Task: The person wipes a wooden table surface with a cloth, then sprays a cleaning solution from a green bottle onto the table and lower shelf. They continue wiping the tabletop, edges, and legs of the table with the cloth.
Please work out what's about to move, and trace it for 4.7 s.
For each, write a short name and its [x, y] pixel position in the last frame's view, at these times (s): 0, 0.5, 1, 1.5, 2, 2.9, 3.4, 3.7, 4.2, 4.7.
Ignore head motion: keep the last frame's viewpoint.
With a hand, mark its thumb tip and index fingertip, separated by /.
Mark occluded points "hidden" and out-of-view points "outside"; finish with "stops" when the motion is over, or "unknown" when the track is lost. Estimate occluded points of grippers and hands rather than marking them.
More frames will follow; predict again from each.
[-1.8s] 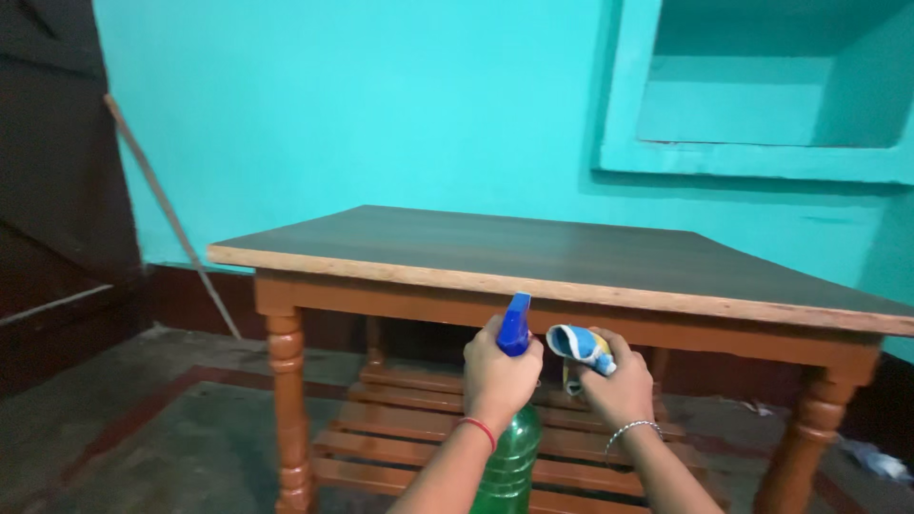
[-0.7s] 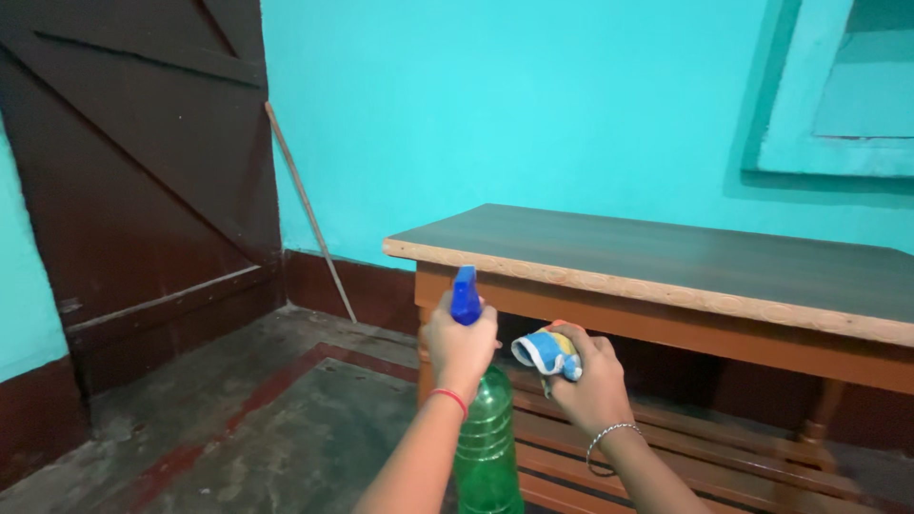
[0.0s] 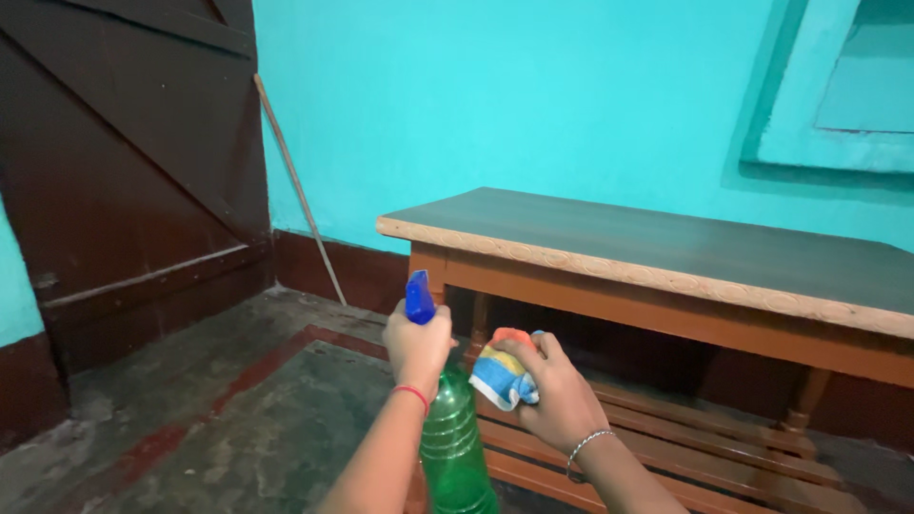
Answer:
green spray bottle with blue nozzle: [446, 394] [553, 402] [708, 438] [876, 501] outside outside outside outside outside outside
multicolored striped cloth: [504, 370] [614, 369] [761, 389] outside outside outside outside outside outside outside
left hand: [441, 305]/[437, 306] [570, 318]/[564, 319] [740, 350]/[730, 347] outside outside outside outside outside outside outside
right hand: [522, 404]/[496, 339] [629, 403]/[607, 339] [771, 424]/[761, 358] [913, 488]/[909, 417] outside outside outside outside outside outside

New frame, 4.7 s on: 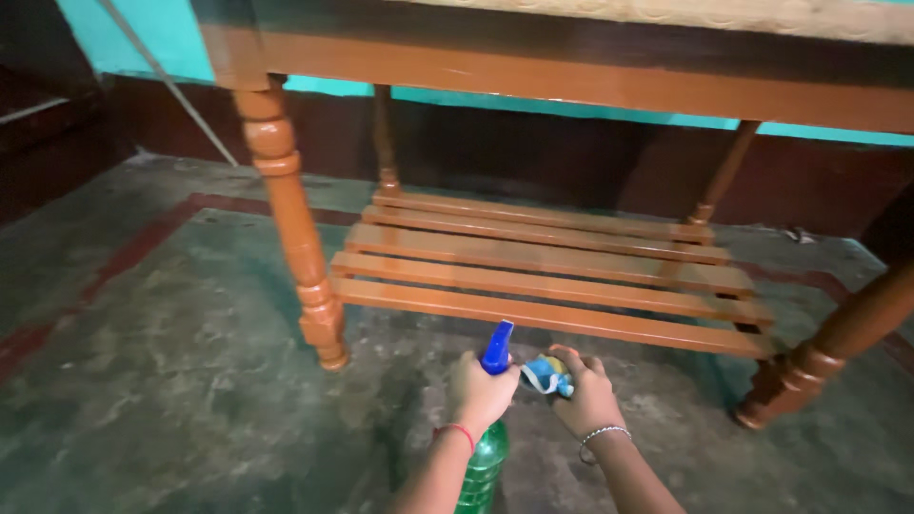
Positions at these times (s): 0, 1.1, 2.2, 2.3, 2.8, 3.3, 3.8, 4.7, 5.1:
green spray bottle with blue nozzle: [486, 431] [322, 461] [225, 418] [217, 405] [104, 364] outside outside outside outside
multicolored striped cloth: [547, 374] [428, 394] [349, 357] [351, 342] [350, 265] [370, 260] [358, 262] [213, 367] [187, 400]
left hand: [516, 362]/[505, 364] [363, 368]/[347, 371] [286, 300]/[281, 289] [286, 286]/[280, 278] [255, 222]/[239, 217] [230, 197]/[215, 183] [185, 196]/[166, 181] [121, 318]/[71, 311] [113, 366]/[58, 355]
right hand: [550, 391]/[550, 349] [439, 411]/[425, 367] [367, 379]/[345, 327] [371, 366]/[347, 315] [349, 292]/[350, 234] [356, 284]/[373, 231] [346, 287]/[356, 230] [201, 404]/[211, 330] [187, 433]/[180, 363]

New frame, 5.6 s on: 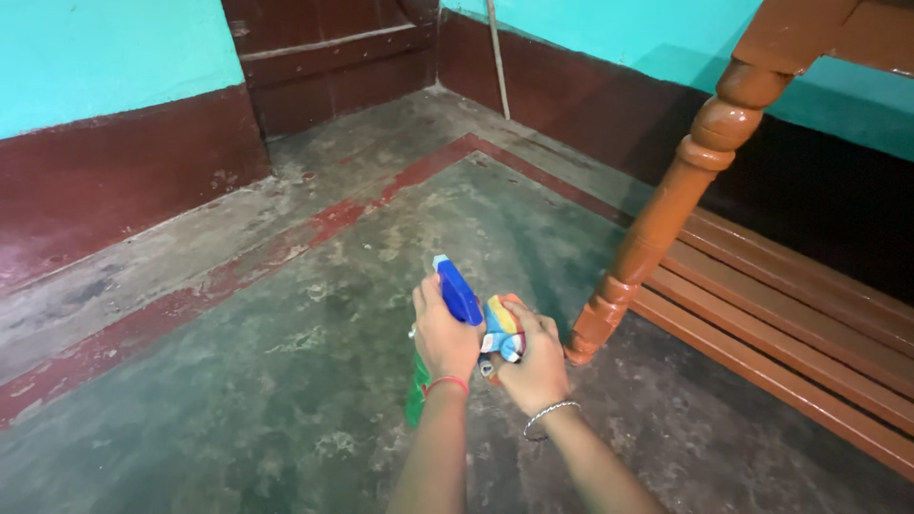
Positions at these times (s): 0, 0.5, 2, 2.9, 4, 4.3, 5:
green spray bottle with blue nozzle: [437, 350] [447, 344] [524, 346] [524, 346] [524, 346] hidden hidden
multicolored striped cloth: [503, 330] [514, 332] [821, 284] outside outside outside outside
left hand: [478, 301]/[443, 276] [484, 313]/[466, 257] [746, 252]/[691, 205] outside outside outside outside
right hand: [495, 356]/[507, 299] [506, 360]/[515, 303] [814, 331]/[871, 237] outside outside outside outside

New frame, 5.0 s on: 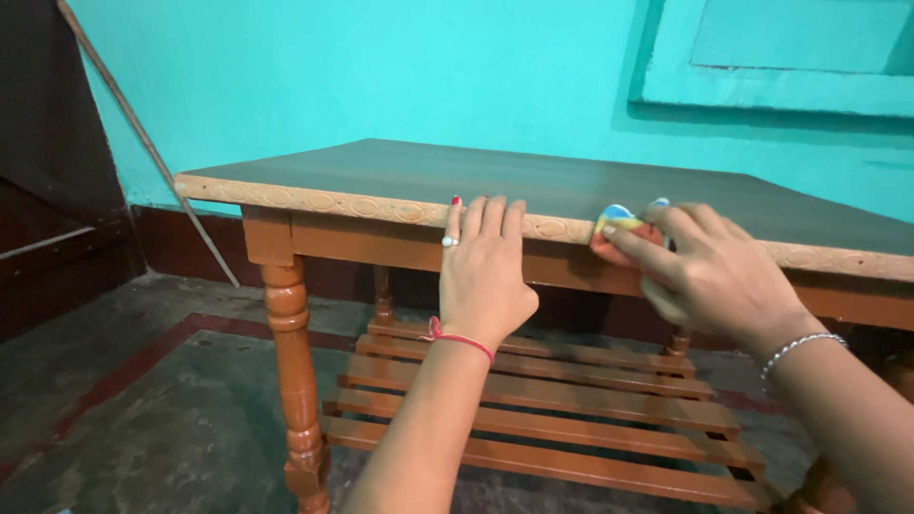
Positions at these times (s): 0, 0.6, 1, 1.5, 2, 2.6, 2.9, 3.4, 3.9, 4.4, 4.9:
multicolored striped cloth: [623, 234] [569, 238] [617, 242] [691, 247] [668, 251] [778, 264] [826, 264] [795, 251] [776, 255] [883, 269] [816, 258]
left hand: [511, 274]/[516, 207] [505, 263]/[517, 209] [501, 258]/[519, 206] [507, 264]/[511, 206] [502, 266]/[518, 210] [552, 253]/[526, 207] [623, 224]/[567, 177] [717, 233]/[672, 240] [716, 238]/[673, 241] [716, 234]/[676, 238] [768, 262]/[741, 210]
right hand: [646, 272]/[605, 233] [588, 259]/[558, 231] [634, 260]/[605, 236] [669, 282]/[633, 241] [686, 271]/[649, 243] [802, 296]/[767, 264] [848, 296]/[813, 257] [809, 287]/[789, 244] [802, 288]/[782, 245] [903, 298]/[876, 252] [840, 293]/[799, 252]

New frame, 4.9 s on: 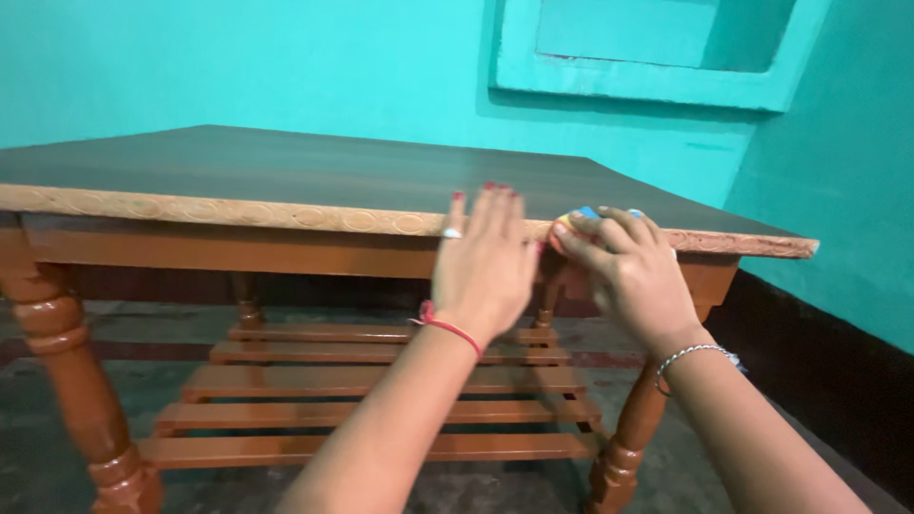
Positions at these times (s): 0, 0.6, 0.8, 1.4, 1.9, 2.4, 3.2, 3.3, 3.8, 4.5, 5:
multicolored striped cloth: [574, 231] [685, 248] [714, 259] [800, 260] [724, 272] [807, 263] [658, 252] [625, 252] [679, 252] [541, 250] [404, 258]
left hand: [534, 239]/[512, 190] [570, 232]/[553, 220] [567, 233]/[554, 219] [576, 234]/[560, 223] [597, 236]/[566, 230] [602, 231]/[567, 240] [602, 236]/[555, 230] [592, 242]/[551, 222] [397, 224]/[364, 188] [392, 219]/[366, 209] [372, 239]/[364, 214]
right hand: [597, 262]/[558, 228] [698, 275]/[674, 241] [739, 258]/[741, 224] [776, 262]/[824, 251] [723, 269]/[736, 253] [811, 268]/[829, 246] [645, 261]/[660, 234] [609, 269]/[618, 235] [677, 257]/[691, 229] [526, 277]/[537, 226] [384, 302]/[376, 258]

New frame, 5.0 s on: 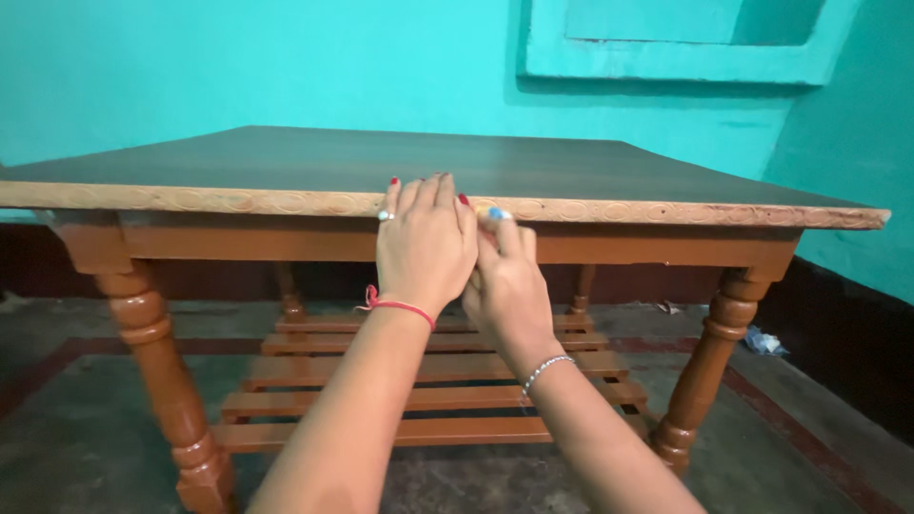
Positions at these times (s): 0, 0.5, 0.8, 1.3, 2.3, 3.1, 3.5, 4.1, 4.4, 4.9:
multicolored striped cloth: [491, 221] [602, 214] [560, 218] [441, 216] [373, 199] [366, 197] [275, 196] [319, 208] [256, 206] [167, 202]
left hand: [462, 202]/[449, 180] [305, 198]/[280, 171] [304, 198]/[278, 181] [309, 211]/[262, 175] [394, 239]/[396, 185] [381, 233]/[396, 182] [287, 233]/[298, 178] [335, 242]/[352, 193] [260, 246]/[273, 188] [174, 244]/[190, 188]
right hand: [470, 266]/[466, 221] [586, 237]/[598, 190] [548, 244]/[552, 200] [433, 260]/[418, 201] [452, 197]/[454, 183] [475, 192]/[480, 194] [467, 190]/[480, 196] [458, 187]/[476, 205] [433, 181]/[459, 205] [318, 193]/[328, 176]

